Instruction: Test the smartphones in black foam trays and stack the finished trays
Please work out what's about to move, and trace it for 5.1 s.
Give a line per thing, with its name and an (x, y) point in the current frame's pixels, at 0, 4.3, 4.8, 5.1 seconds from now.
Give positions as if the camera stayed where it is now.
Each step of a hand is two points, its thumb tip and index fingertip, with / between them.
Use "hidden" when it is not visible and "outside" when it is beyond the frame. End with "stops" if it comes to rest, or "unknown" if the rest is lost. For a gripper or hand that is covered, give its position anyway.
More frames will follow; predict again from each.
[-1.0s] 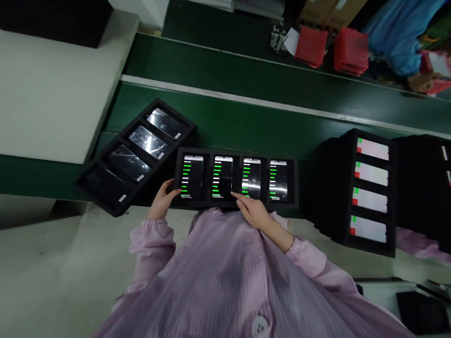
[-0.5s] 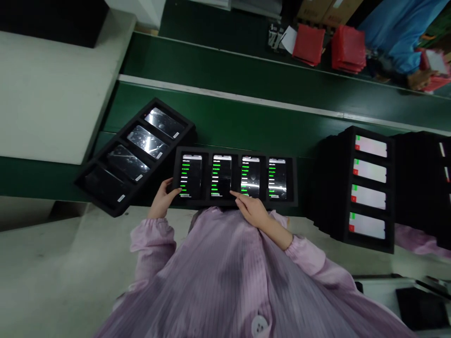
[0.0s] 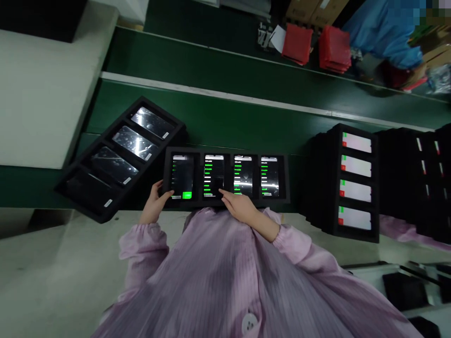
black foam tray with four smartphones: (122, 158) (116, 153) (112, 108) (215, 184)
right hand: (222, 199)/(216, 191) (161, 113)/(168, 123) (233, 88)/(233, 93) (313, 169)/(301, 178)

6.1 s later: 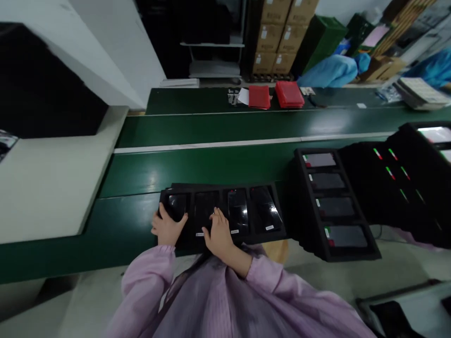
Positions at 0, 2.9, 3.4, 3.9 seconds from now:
left hand: (184, 211)/(157, 203) (165, 177)/(178, 183) (159, 190)/(174, 193) (162, 218)/(159, 211)
right hand: (203, 228)/(204, 218) (260, 214)/(266, 209) (237, 221)/(237, 214) (241, 223)/(238, 218)

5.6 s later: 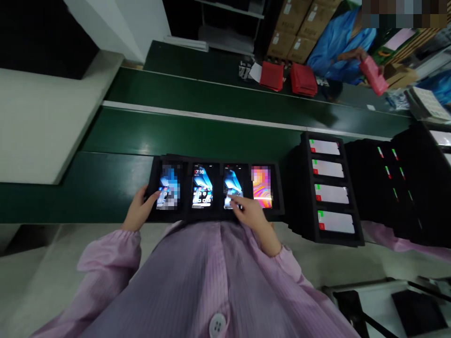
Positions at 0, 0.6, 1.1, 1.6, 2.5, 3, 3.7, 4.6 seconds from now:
left hand: (154, 190)/(151, 184) (166, 204)/(153, 184) unknown
right hand: (229, 201)/(225, 197) (203, 203)/(200, 194) (196, 213)/(197, 214) (198, 201)/(195, 195) (237, 214)/(231, 211) (236, 204)/(230, 200) (257, 206)/(249, 205) (257, 201)/(251, 193)

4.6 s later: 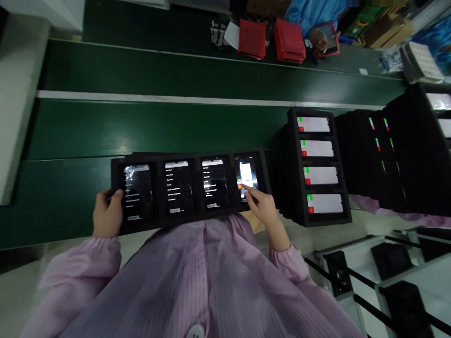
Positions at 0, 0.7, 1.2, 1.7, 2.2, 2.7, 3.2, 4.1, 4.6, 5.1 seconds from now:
left hand: (119, 189)/(113, 192) (119, 190)/(113, 193) (119, 190)/(114, 192) (120, 188)/(116, 190) (130, 176)/(118, 176) (120, 192)/(120, 190) (118, 191)/(120, 189) (122, 185)/(114, 191) (116, 198)/(117, 196) (122, 211)/(121, 201)
right hand: (244, 192)/(238, 184) (251, 180)/(245, 176) (244, 172)/(239, 167) (196, 179)/(192, 172) (200, 180)/(193, 174) (189, 198)/(182, 194) (182, 185)/(179, 183) (238, 178)/(234, 172) (262, 195)/(253, 196) (242, 202)/(236, 196)

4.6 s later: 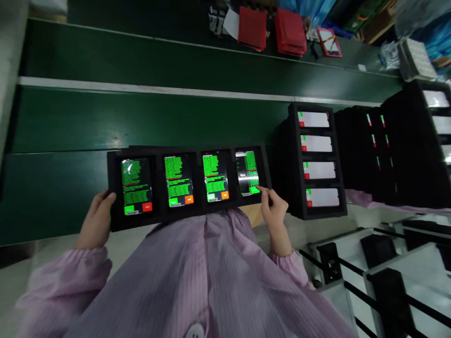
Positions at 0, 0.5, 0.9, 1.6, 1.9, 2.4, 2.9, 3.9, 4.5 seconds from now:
left hand: (115, 193)/(116, 191) (121, 206)/(119, 196) (126, 206)/(119, 194) (127, 204)/(116, 193) (132, 203)/(119, 193) (120, 197)/(118, 189) (125, 198)/(117, 188) stops
right hand: (263, 190)/(254, 190) (243, 196)/(237, 191) (206, 202)/(200, 195) (177, 214)/(175, 211) (175, 209)/(171, 203) (189, 204)/(180, 198) (189, 204)/(181, 198) (217, 198)/(211, 192) (252, 193)/(246, 188)

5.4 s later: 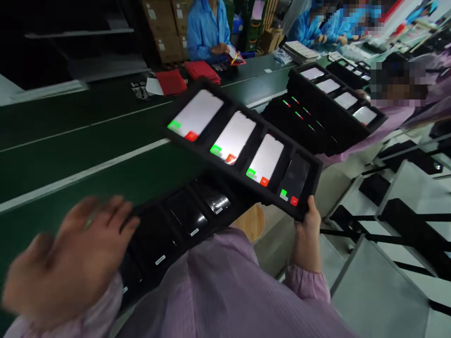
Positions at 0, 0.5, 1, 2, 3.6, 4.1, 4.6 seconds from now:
black foam tray with four smartphones: (248, 148) (267, 150) stops
right hand: (308, 190)/(301, 194) (298, 190)/(300, 194) (163, 251)/(163, 246) (187, 218)/(189, 212) (221, 193)/(229, 196) (216, 202)/(212, 198) (175, 229)/(172, 220)

